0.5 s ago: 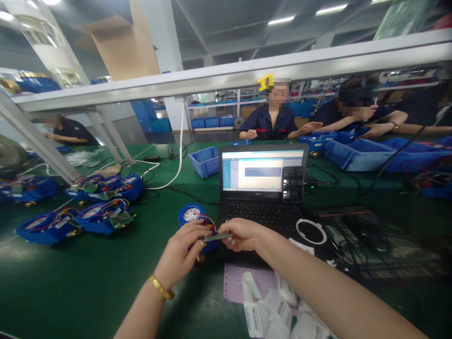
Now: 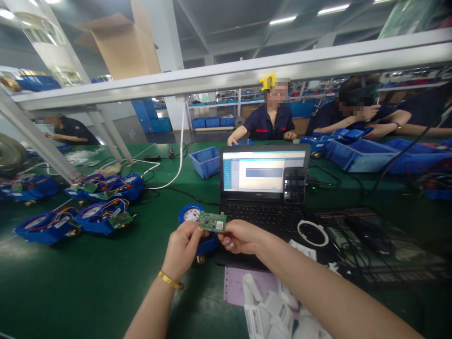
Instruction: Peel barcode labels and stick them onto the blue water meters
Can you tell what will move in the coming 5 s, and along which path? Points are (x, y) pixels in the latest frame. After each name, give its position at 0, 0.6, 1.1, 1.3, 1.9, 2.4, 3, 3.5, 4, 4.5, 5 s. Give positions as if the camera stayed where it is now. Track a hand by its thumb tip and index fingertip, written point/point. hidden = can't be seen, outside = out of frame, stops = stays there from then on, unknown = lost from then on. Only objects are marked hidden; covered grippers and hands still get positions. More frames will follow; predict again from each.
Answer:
green circuit board with wires: (212, 222) (216, 255) stops
white strip of barcode labels: (279, 306) (279, 306) (279, 306) (279, 306) (285, 310) (277, 298) (279, 293) (282, 296) (287, 295) (290, 287) (292, 282)
left hand: (201, 227)/(204, 238) (202, 248)/(212, 235) (195, 256)/(210, 239) (200, 268)/(213, 246) (268, 306)/(276, 296) (262, 275)/(268, 277) (258, 278)/(258, 268) (260, 313)/(252, 290) (253, 318)/(241, 292) (271, 307)/(263, 285) (274, 305)/(274, 294)
right hand: (218, 232)/(221, 238) (303, 214)/(304, 224) (324, 282)/(319, 290) (329, 294)/(323, 301) (322, 303)/(313, 306) (303, 298)/(289, 284) (303, 289)/(302, 291) (296, 296)/(291, 284) outside/(276, 322) (295, 308)/(289, 302) (300, 312)/(295, 317)

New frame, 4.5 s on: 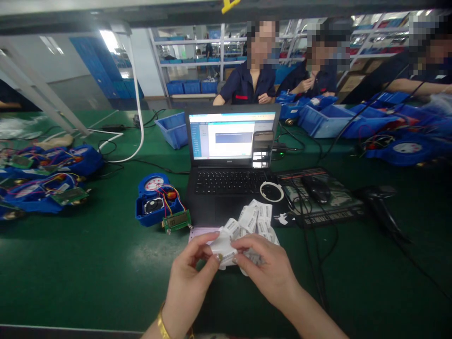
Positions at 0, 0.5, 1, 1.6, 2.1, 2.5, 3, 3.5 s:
green circuit board with wires: (177, 221) (177, 221) (177, 221) (177, 221) (170, 188) (166, 178) stops
white strip of barcode labels: (244, 237) (244, 234) (241, 238) (240, 246) stops
small barcode sticker: hidden (227, 261) (235, 272) (231, 241) (184, 220) (170, 212) (168, 208) (169, 207)
left hand: (217, 256)/(215, 240) (219, 254)/(224, 245) (201, 251)/(207, 234) (156, 218)/(171, 211) (151, 196)/(157, 202) (152, 188)/(157, 194) stops
right hand: (239, 253)/(234, 249) (241, 256)/(236, 260) (252, 267)/(249, 274) (237, 237)/(238, 242) (192, 215)/(194, 218) (178, 206)/(176, 208) (179, 205)/(176, 204) (179, 204)/(175, 203)

